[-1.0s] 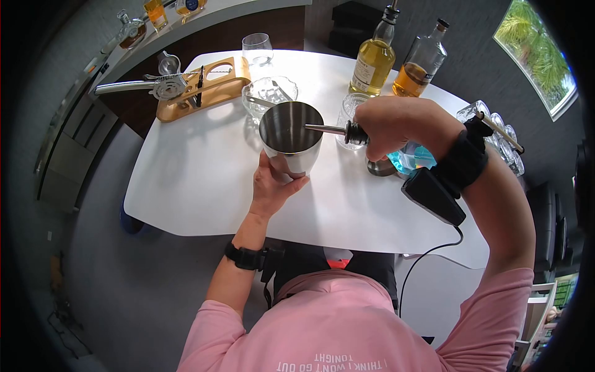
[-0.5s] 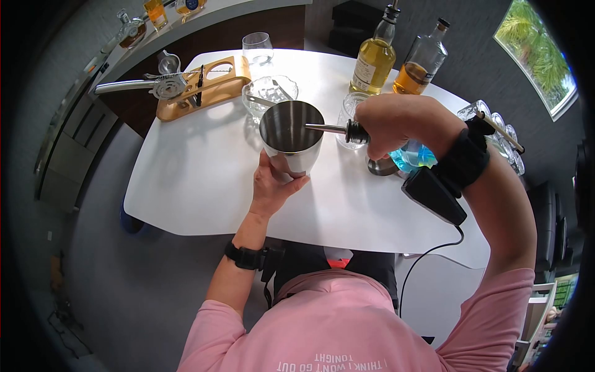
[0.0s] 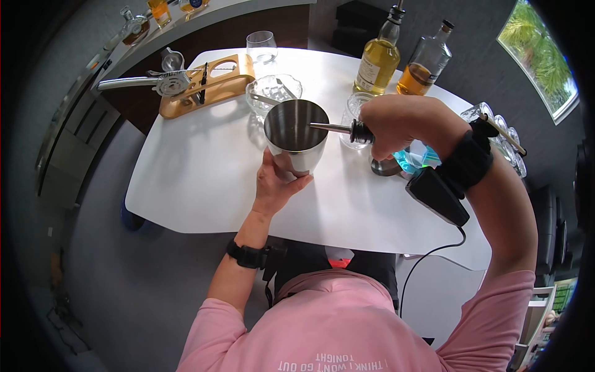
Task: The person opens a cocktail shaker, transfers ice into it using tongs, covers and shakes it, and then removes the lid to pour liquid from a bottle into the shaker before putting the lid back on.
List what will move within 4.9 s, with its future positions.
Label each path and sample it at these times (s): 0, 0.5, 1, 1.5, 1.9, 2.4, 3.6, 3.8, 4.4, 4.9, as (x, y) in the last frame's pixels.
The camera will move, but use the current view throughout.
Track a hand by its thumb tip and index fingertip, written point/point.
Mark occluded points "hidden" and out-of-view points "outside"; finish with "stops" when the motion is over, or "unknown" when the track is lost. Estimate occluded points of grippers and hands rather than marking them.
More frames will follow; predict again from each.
steel cocktail shaker cup: (295, 138) (296, 137) (296, 137) (298, 138) (299, 140) (307, 141) (296, 138) stops
bottle of blue liquor with pour spout: (407, 150) (407, 148) (408, 148) (440, 73) (350, 33) (338, 54) stops
pink and grey cloth: hidden (417, 161) (417, 161) (417, 161) (417, 161) (417, 161) (417, 161) (421, 163) (459, 142) (445, 173)
right hand: (384, 154)/(384, 143) (385, 152)/(384, 140) (385, 151)/(385, 141) outside outside (332, 13)/(342, 14) (431, 169)/(429, 159) (418, 179)/(422, 165) (470, 134)/(468, 136) (443, 179)/(450, 178)

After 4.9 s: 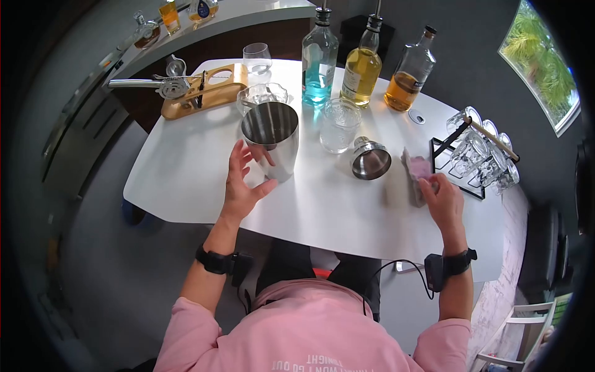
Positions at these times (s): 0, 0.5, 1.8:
steel cocktail shaker cup: (271, 140) (269, 137) (271, 161)
domed steel shaker lid: (370, 159) (371, 162) (273, 120)
pink and grey cloth: (418, 173) (401, 174) (401, 174)
left hand: (274, 183)/(241, 141) (286, 173)/(262, 139) (296, 181)/(274, 147)
right hand: (423, 183)/(431, 182) (360, 144)/(371, 143) (271, 153)/(295, 84)

